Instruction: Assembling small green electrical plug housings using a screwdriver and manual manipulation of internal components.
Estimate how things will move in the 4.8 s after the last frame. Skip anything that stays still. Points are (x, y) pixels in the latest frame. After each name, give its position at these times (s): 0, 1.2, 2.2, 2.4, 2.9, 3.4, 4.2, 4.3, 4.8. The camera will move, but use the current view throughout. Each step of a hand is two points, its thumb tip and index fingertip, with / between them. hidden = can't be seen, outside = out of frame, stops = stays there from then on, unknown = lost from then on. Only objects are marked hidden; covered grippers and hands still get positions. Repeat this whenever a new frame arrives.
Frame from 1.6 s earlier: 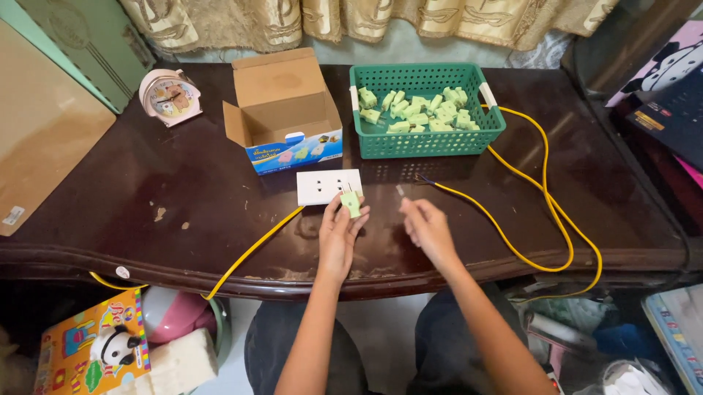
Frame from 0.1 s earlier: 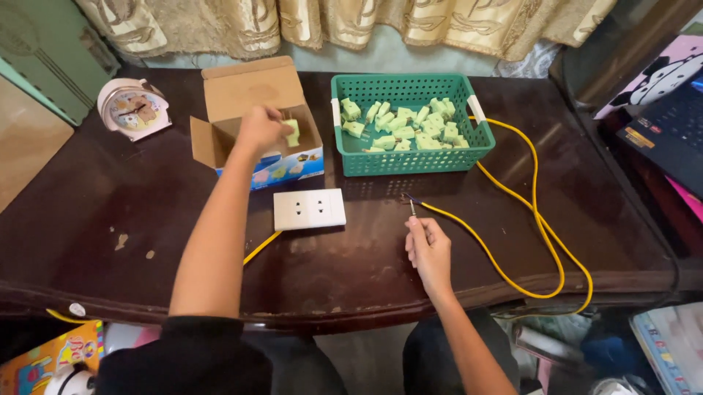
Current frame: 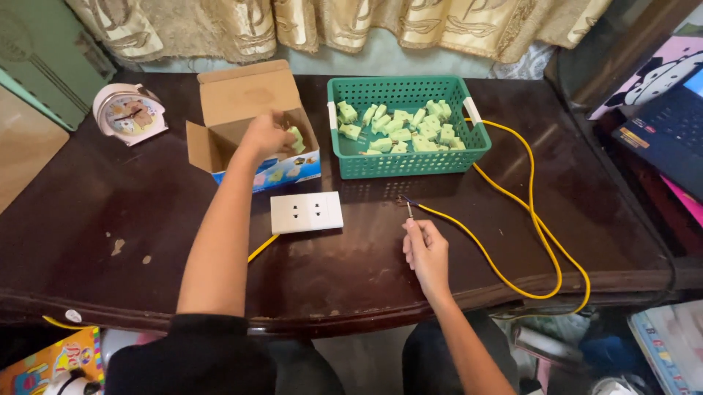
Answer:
light green plug: (371, 153) (371, 153) hidden hidden (388, 169) (377, 250) stops
red and yellow screwdriver: (411, 216) (408, 214) (407, 214) (407, 215) (407, 210) (412, 223) (383, 232) stops
left hand: (295, 141)/(297, 126) (311, 139)/(300, 150) (368, 146)/(376, 155) (376, 154)/(373, 151) (382, 179)/(383, 154) (372, 262)/(372, 251) stops
right hand: (411, 222)/(401, 229) (408, 219)/(399, 228) (407, 221)/(398, 230) (408, 221)/(399, 231) (409, 218)/(401, 215) (412, 216)/(424, 202) (389, 224)/(376, 212) (390, 222)/(374, 205) (384, 219)/(394, 215)

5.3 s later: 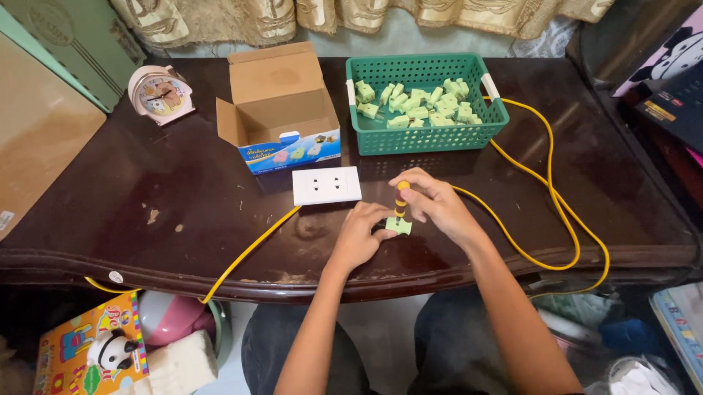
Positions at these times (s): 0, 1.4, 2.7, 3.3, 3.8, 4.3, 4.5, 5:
light green plug: (399, 226) (394, 220) (393, 219) (394, 220) (393, 219) (394, 236) (393, 234) (376, 216)
left hand: (396, 233)/(399, 217) (394, 233)/(393, 214) (394, 232)/(390, 203) (394, 234)/(390, 205) (393, 233)/(389, 202) (393, 252)/(380, 203) (391, 248)/(381, 204) (377, 229)/(359, 198)
right hand: (405, 189)/(393, 185) (397, 192)/(407, 177) (401, 183)/(409, 180) (404, 182)/(405, 181) (402, 184)/(403, 177) (419, 178)/(416, 172) (416, 181)/(413, 176) (423, 179)/(419, 177)

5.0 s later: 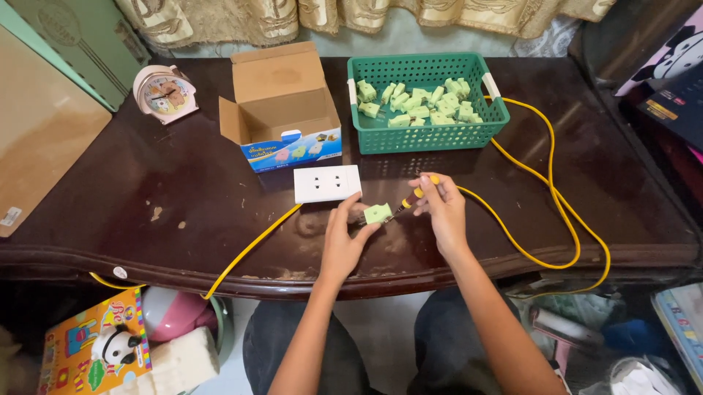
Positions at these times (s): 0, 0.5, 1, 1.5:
light green plug: (378, 214) (386, 230) (391, 233) (392, 217)
left hand: (379, 227)/(360, 196) (385, 245)/(381, 214) (389, 248)/(387, 217) (388, 220)/(386, 209)

